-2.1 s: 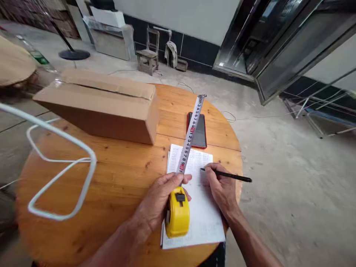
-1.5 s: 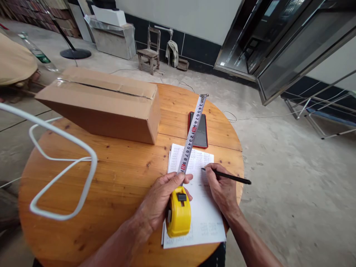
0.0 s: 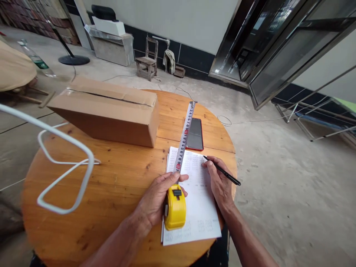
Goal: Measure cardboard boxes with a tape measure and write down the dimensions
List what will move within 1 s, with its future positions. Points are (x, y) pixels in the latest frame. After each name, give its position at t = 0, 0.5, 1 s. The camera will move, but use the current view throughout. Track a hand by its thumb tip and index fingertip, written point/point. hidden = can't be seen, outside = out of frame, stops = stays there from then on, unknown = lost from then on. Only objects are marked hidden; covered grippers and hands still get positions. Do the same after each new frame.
right hand: (210, 162)/(207, 159) (217, 161)/(213, 157) (214, 168)/(211, 160)

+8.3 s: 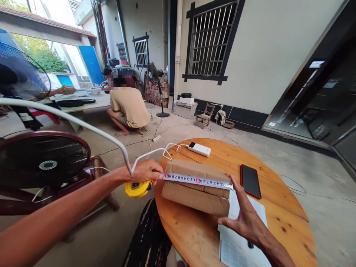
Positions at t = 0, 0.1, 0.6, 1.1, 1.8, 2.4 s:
yellow tape measure: (138, 188) (138, 185) (141, 176) (132, 202) (167, 240) (182, 248)
brown cardboard box: (196, 188) (196, 188) (195, 186) (196, 174) stops
left hand: (163, 178)/(155, 186) (164, 176)/(157, 184) (163, 171)/(155, 177) (157, 181)/(154, 191) (174, 215)/(176, 224) (185, 218)/(186, 228)
right hand: (217, 215)/(231, 177) (217, 216)/(231, 177) (217, 211)/(230, 176) (213, 195)/(229, 165) (224, 164)/(218, 162) (222, 161)/(215, 165)

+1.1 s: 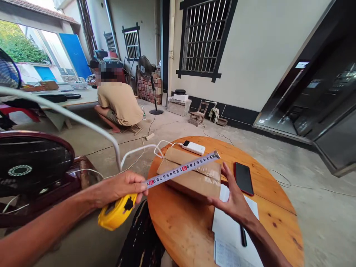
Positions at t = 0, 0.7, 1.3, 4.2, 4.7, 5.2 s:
yellow tape measure: (118, 211) (159, 249) (175, 255) hidden hidden hidden
black pen: (243, 233) (243, 233) (243, 233) (243, 233) (275, 240) outside
brown cardboard box: (190, 175) (190, 178) (189, 176) (187, 166) stops
left hand: (148, 186)/(145, 197) (167, 221)/(169, 230) (178, 222)/(180, 232) unknown
right hand: (208, 197)/(224, 165) (218, 164)/(212, 161) (216, 160)/(210, 165) (238, 181)/(231, 180) (245, 226)/(241, 228) (321, 259)/(308, 248)

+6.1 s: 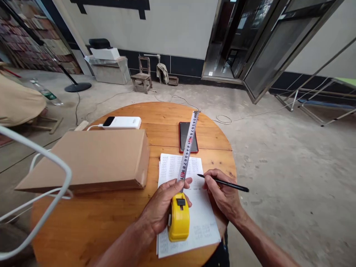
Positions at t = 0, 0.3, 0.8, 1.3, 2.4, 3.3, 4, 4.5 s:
black pen: (224, 182) (219, 179) (215, 180) stops
right hand: (207, 177)/(204, 179) (204, 174)/(199, 174) (200, 174)/(196, 176) (200, 174)/(196, 175) (199, 175)/(195, 177) (199, 174)/(195, 176) stops

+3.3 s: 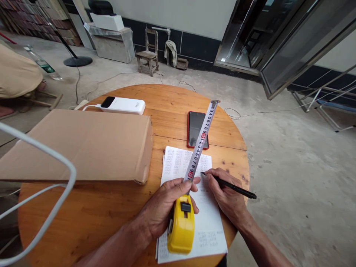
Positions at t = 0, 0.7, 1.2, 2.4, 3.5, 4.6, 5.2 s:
left hand: (191, 182)/(195, 192) (191, 181)/(195, 190) (191, 181)/(199, 185) (192, 181)/(196, 191) stops

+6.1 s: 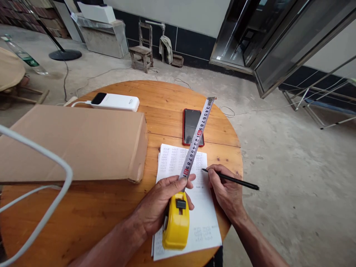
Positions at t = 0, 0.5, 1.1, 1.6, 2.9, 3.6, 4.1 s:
yellow tape measure: (176, 220) (176, 220) (177, 220) (177, 221) outside outside outside
black pen: (231, 179) (229, 180) (229, 180) hidden (203, 182) (197, 180) (198, 209)
left hand: (187, 178)/(194, 180) (186, 177)/(194, 179) (187, 178)/(194, 180) (187, 180)/(193, 186) (142, 225)/(151, 218) (135, 227)/(148, 221) (120, 234)/(132, 235)

